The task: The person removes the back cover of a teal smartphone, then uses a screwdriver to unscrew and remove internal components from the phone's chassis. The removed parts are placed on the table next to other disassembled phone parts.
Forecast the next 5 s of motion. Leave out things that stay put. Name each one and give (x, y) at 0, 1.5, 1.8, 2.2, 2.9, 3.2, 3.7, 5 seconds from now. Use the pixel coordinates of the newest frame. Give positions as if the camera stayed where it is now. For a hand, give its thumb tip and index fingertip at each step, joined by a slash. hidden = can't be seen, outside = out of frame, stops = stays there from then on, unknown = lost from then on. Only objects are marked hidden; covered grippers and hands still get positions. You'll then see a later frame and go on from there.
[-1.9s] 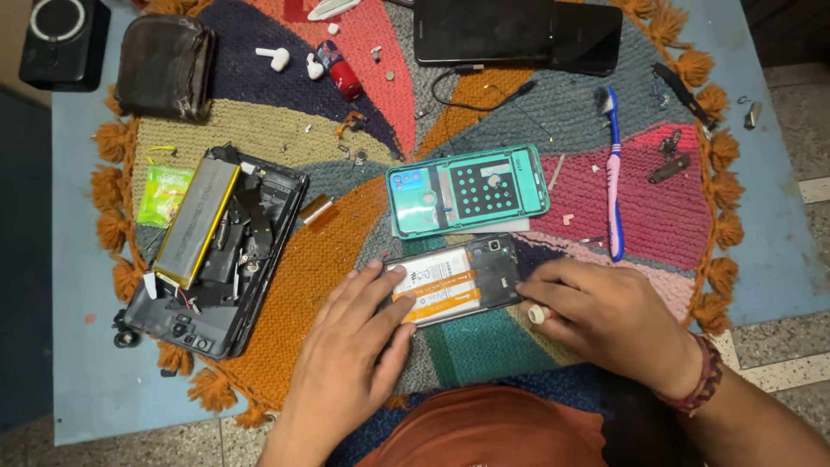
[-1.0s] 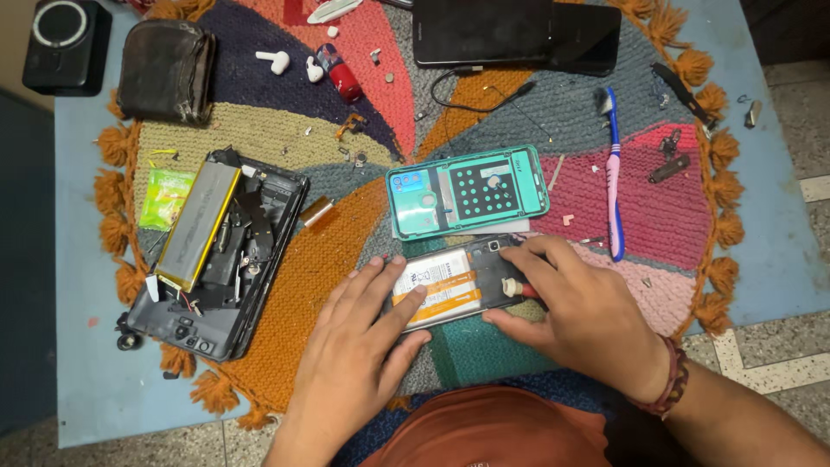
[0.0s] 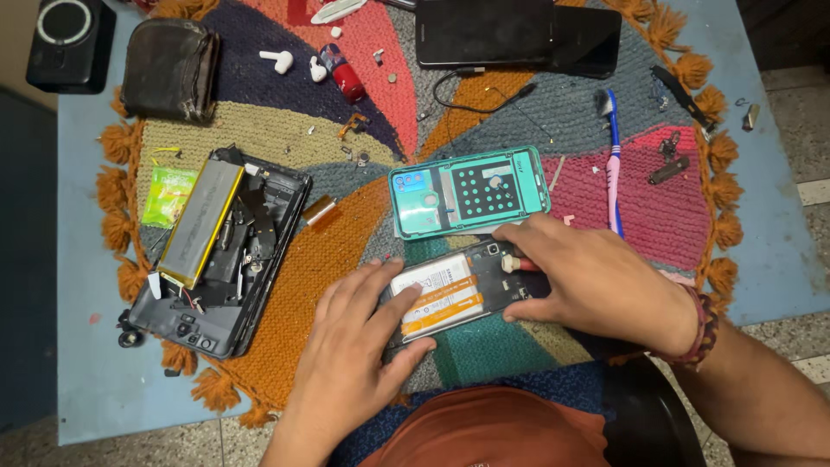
red screwdriver with white cap: (530, 265) (539, 245) (533, 244) (541, 248) (542, 239) (559, 226) (545, 227) (548, 235)
left hand: (428, 348)/(413, 287) (428, 352)/(416, 305) (428, 355)/(415, 318) (429, 355)/(410, 330) (429, 354)/(408, 332) (427, 357)/(407, 332) (428, 357)/(409, 323) (427, 357)/(408, 323)
right hand: (511, 318)/(495, 227) (519, 253)/(518, 237) (514, 253)/(518, 242) (507, 260)/(528, 248) (510, 263)/(523, 260) (525, 236)/(534, 255) (561, 216)/(552, 214) (551, 246)/(538, 227)

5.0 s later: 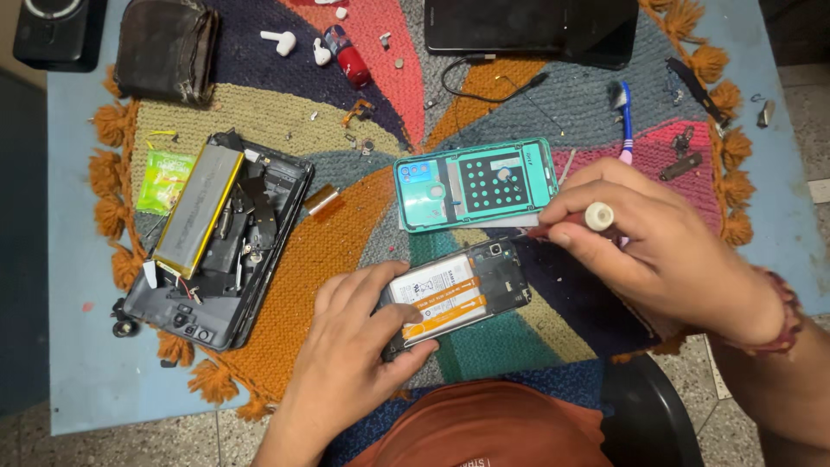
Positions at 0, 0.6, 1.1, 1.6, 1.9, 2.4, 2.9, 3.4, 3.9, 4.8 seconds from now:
red screwdriver with white cap: (558, 227) (540, 232) (558, 229) (568, 229) (571, 220) (530, 233) (526, 259) (524, 278) (528, 276) (591, 206)
right hand: (561, 238)/(548, 218) (572, 261)/(549, 237) (571, 251)/(563, 218) (575, 255)/(557, 206) (577, 246)/(566, 198) (529, 255)/(526, 220) (534, 281)/(533, 252) (538, 298)/(538, 277) (538, 297)/(541, 273) (590, 214)/(608, 197)

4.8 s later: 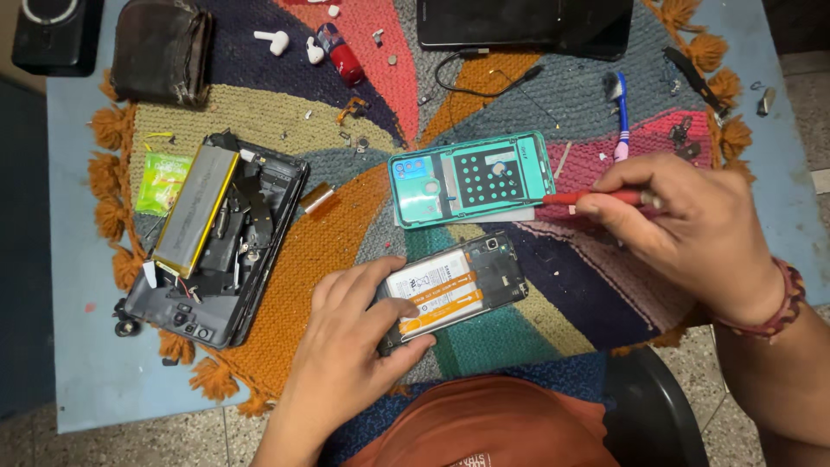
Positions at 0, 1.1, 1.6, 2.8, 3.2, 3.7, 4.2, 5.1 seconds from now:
phone chassis with white battery and orange ribbons: (451, 285) (451, 284) (450, 283) (486, 292) (547, 174) (506, 164) (531, 198) (487, 281)
red screwdriver with white cap: (590, 198) (583, 183) (603, 191) (535, 306) (621, 181) (595, 180) (619, 189) (547, 319)
black plastic motherboard cover: (497, 272) (497, 272) (497, 272) (521, 248) (533, 112) (522, 119) (510, 126) (536, 252)
left hand: (426, 343)/(409, 309) (425, 347)/(408, 315) (429, 344)/(408, 299) (440, 395)/(415, 314) (424, 358)/(409, 312) (416, 342)/(406, 312) (409, 332)/(401, 306) (368, 307)/(359, 275)
right hand: (589, 206)/(607, 189) (591, 207)/(600, 180) (586, 189)/(582, 194) (503, 311)/(489, 325) (579, 190)/(593, 209) (557, 193)/(529, 159) (555, 195)/(542, 212) (509, 315)/(498, 310)

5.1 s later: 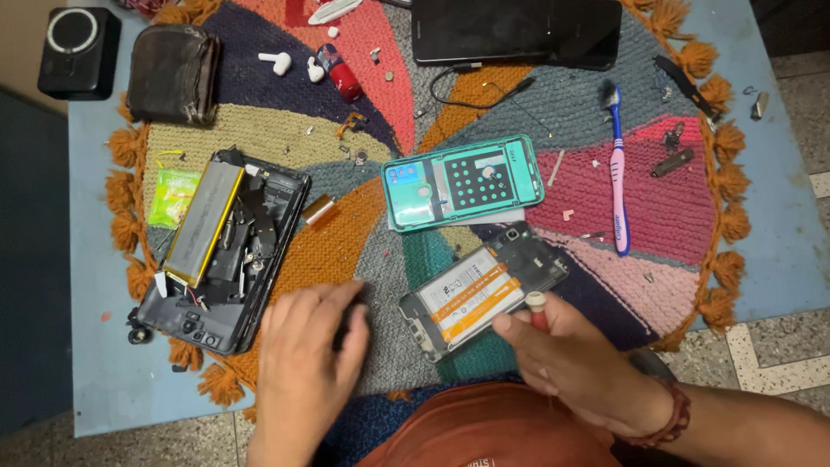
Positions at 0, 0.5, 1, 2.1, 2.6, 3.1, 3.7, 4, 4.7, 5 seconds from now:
phone chassis with white battery and orange ribbons: (482, 288) (470, 290) (474, 293) (477, 300) (475, 295) (470, 293) (470, 294) (471, 292) (466, 291) (457, 295)
red screwdriver with white cap: (541, 324) (554, 361) (587, 246) (596, 250) (576, 233) (545, 233) (550, 232) (555, 227) (586, 155) (577, 154)
black plastic motherboard cover: (529, 258) (515, 263) (519, 259) hidden hidden (510, 287) (508, 287) (510, 285) (508, 182) (496, 182)
left hand: (364, 312)/(355, 282) (377, 311)/(367, 299) (454, 353)/(409, 291) (446, 349)/(421, 321) (448, 342)/(421, 297) (492, 339)/(472, 252) (491, 336)/(477, 251) (492, 333)/(472, 251) (487, 347)/(476, 270) (431, 357)/(402, 283)
right hand: (503, 320)/(493, 316) (515, 336)/(499, 359) (534, 264)/(539, 224) (537, 271)/(556, 249) (529, 265)/(552, 243) (504, 274)/(529, 251) (514, 277)/(533, 258) (518, 259)/(524, 253) (546, 150)/(553, 153) (532, 156)/(540, 152)

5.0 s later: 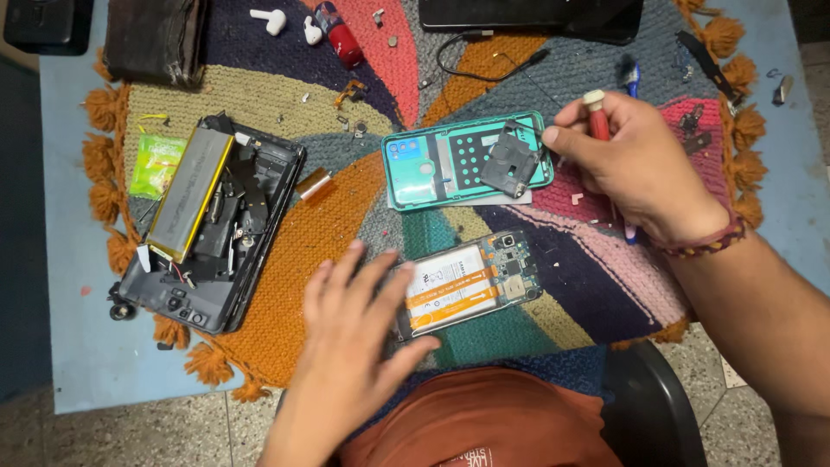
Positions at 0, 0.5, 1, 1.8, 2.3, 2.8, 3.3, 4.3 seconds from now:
phone chassis with white battery and orange ribbons: (464, 283) (462, 281) (467, 289) (485, 277) (509, 264) (450, 283) stops
red screwdriver with white cap: (602, 136) (576, 225) (549, 292) (580, 283) (619, 273) (536, 280) (592, 292) (572, 283)
yellow rubber band: (408, 295) (408, 295) (408, 295) (408, 295) (408, 295) (290, 303) (287, 299) (282, 293)
left hand: (434, 346)/(407, 268) (417, 345)/(393, 273) (410, 354)/(386, 267) (359, 302)/(347, 264) (386, 307)/(391, 289) (294, 322)/(290, 307) (394, 328)/(379, 292) (412, 332)/(394, 287)
right hand: (552, 137)/(561, 132) (518, 256)/(518, 216) (523, 329)/(496, 241) (535, 323)/(531, 248) (560, 305)/(574, 239) (502, 318)/(509, 261) (551, 293)/(513, 260) (543, 281)/(499, 251)

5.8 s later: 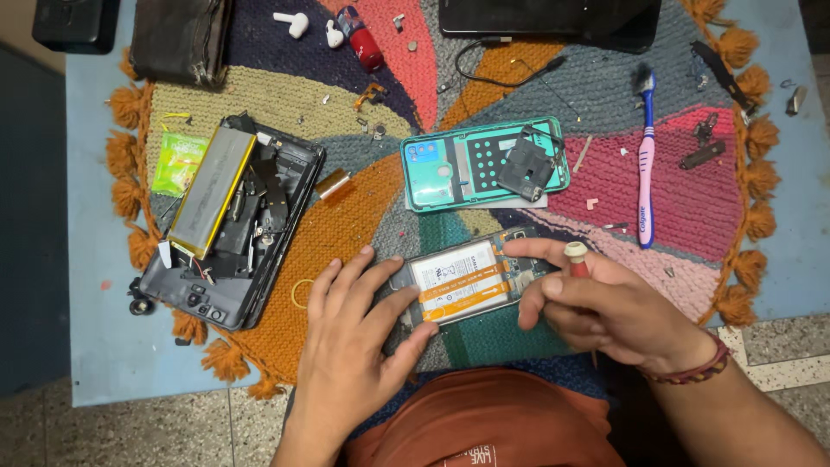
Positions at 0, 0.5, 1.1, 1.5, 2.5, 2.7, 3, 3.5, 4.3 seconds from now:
red screwdriver with white cap: (582, 282) (592, 270) (520, 256) (501, 256) (491, 258) (490, 257) (490, 251) (489, 254) (516, 234)
right hand: (551, 283)/(513, 256) (567, 265)/(523, 232) (511, 255)/(499, 230) (504, 257)/(511, 248) (498, 252)/(502, 245) (504, 253)/(506, 248) (495, 246)/(506, 243) (490, 254)/(504, 248) (508, 245)/(514, 233)

